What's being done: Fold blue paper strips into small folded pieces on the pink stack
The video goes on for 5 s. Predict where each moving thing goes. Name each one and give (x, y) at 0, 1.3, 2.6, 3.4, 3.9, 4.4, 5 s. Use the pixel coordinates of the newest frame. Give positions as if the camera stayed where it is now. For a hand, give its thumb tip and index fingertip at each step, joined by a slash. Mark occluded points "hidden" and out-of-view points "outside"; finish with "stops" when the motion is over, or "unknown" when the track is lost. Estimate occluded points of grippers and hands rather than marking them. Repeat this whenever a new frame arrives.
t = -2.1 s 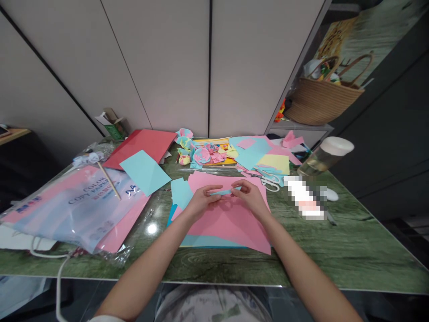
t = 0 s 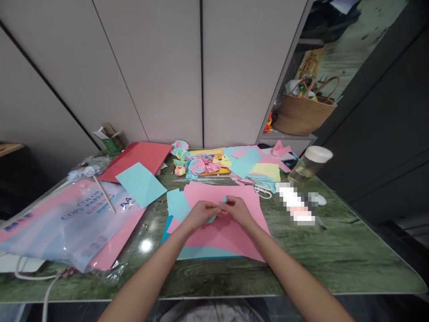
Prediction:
narrow folded light blue paper strip: (219, 208) (228, 200) (223, 205) (226, 198) (225, 197) (194, 176) (180, 181)
left hand: (221, 210)/(223, 214) (222, 208)/(224, 210) (221, 210)/(218, 216) (216, 201)/(218, 208) (214, 199)/(217, 206) (186, 182)/(192, 188) (184, 199)/(176, 190)
right hand: (220, 204)/(225, 210) (226, 199)/(226, 202) (227, 198)/(226, 204) (237, 191)/(237, 198) (238, 189)/(239, 198) (239, 189)/(232, 187) (236, 192)/(231, 188)

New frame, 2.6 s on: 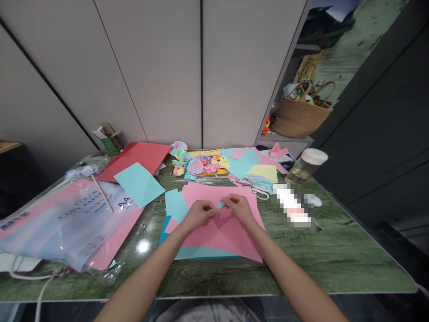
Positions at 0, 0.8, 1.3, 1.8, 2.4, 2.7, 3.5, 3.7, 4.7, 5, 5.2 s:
narrow folded light blue paper strip: (221, 205) (223, 198) (223, 197) (193, 176) (178, 180) stops
light blue paper rectangle: (177, 206) (177, 206) (177, 206) (177, 206) (178, 211) (178, 211) (213, 201) (211, 200) (215, 203) stops
left hand: (219, 210)/(215, 216) (214, 201)/(216, 208) (212, 199)/(215, 207) (184, 183)/(190, 189) (182, 200)/(175, 190) (182, 199)/(177, 195) (208, 200)/(209, 198) (207, 200)/(209, 195) (211, 203)/(210, 196) stops
right hand: (224, 199)/(223, 204) (235, 191)/(235, 198) (236, 189)/(237, 199) (237, 189)/(230, 188) (234, 193)/(229, 189) (233, 194)/(228, 190) (229, 200)/(228, 189) (223, 211)/(221, 201) (225, 199)/(226, 195) stops

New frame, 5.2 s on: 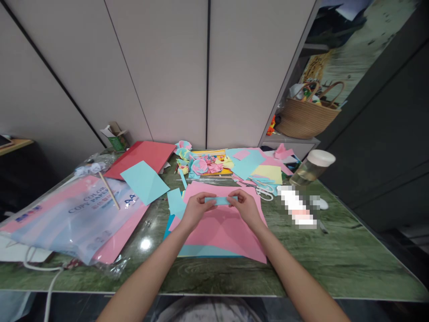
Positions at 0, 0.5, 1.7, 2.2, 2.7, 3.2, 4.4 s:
light blue paper rectangle: (221, 201) (220, 201) (198, 187) (208, 210) (213, 222) (217, 232) (222, 243)
left hand: (216, 201)/(215, 196) (215, 200)/(215, 196) (197, 188)/(196, 185) (220, 217)/(221, 215) (225, 252)/(222, 232) (227, 258)/(222, 231) unknown
right hand: (230, 198)/(230, 197) (229, 197)/(230, 197) (223, 214)/(222, 200) (232, 232)/(220, 220) (232, 240)/(222, 226) (232, 244)/(221, 226) (231, 244)/(223, 228)

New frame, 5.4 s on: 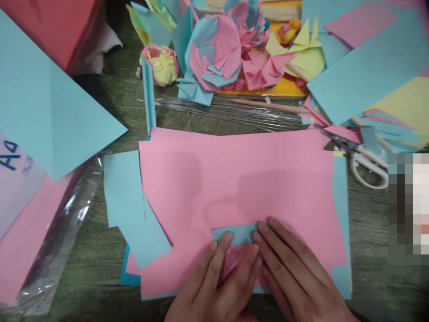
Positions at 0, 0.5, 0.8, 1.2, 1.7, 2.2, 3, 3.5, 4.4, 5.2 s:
light blue paper rectangle: (237, 234) (237, 233) (248, 232) (247, 232) (248, 231) (246, 232) (248, 234) (249, 237) (266, 252) (273, 296)
left hand: (255, 313)/(259, 260) (254, 310)/(255, 255) (259, 315)/(260, 258) (260, 315)/(260, 257) (271, 304)/(259, 249) (258, 288)/(259, 246) (229, 292)/(224, 256) (214, 288)/(227, 262) (232, 267)/(239, 255) (274, 299)/(257, 288)
right hand: (268, 269)/(255, 244) (268, 270)/(256, 243) (281, 275)/(265, 256) (278, 271)/(268, 251) (288, 270)/(275, 249) (299, 263)/(284, 247) (295, 263)/(282, 243) (306, 270)/(282, 249) (299, 269)/(293, 258) (326, 296)/(332, 304)

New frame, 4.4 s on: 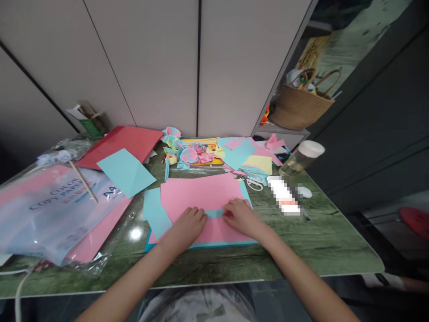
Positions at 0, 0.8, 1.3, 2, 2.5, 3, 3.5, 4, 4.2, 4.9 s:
light blue paper rectangle: (213, 214) (209, 212) (224, 202) (207, 209) (209, 214) (209, 213) (209, 212) (214, 203) (214, 203) (210, 191)
left hand: (200, 222)/(204, 221) (207, 208)/(204, 211) (187, 199)/(187, 203) (205, 204)/(203, 210) (208, 207)/(209, 211) (207, 208)/(208, 211) (205, 207)/(205, 209) (202, 199)/(200, 205) (202, 200)/(201, 206) (202, 196)/(203, 200)
right hand: (225, 217)/(226, 217) (223, 208)/(225, 210) (240, 198)/(242, 201) (224, 206)/(217, 195) (213, 208)/(212, 209) (215, 208)/(215, 209) (219, 205)/(219, 207) (225, 198)/(225, 200) (225, 198)/(225, 200) (214, 203)/(220, 176)

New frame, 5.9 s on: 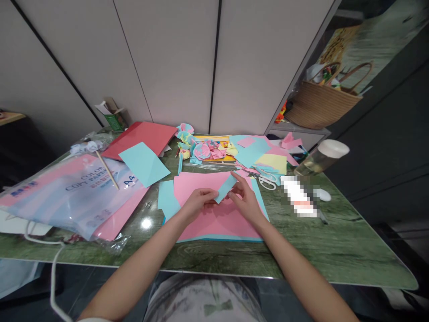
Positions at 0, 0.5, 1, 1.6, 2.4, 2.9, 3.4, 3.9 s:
left hand: (218, 193)/(222, 197) (218, 195)/(220, 199) (218, 194)/(221, 197) (218, 195)/(221, 194) (219, 196)/(220, 193) (221, 200)/(223, 195) stops
right hand: (231, 193)/(233, 173) (226, 199)/(222, 193) (224, 200)/(222, 198) (230, 192)/(232, 172) (225, 202)/(222, 199) (224, 199)/(226, 177) (224, 196)/(232, 173) (224, 194)/(230, 200)

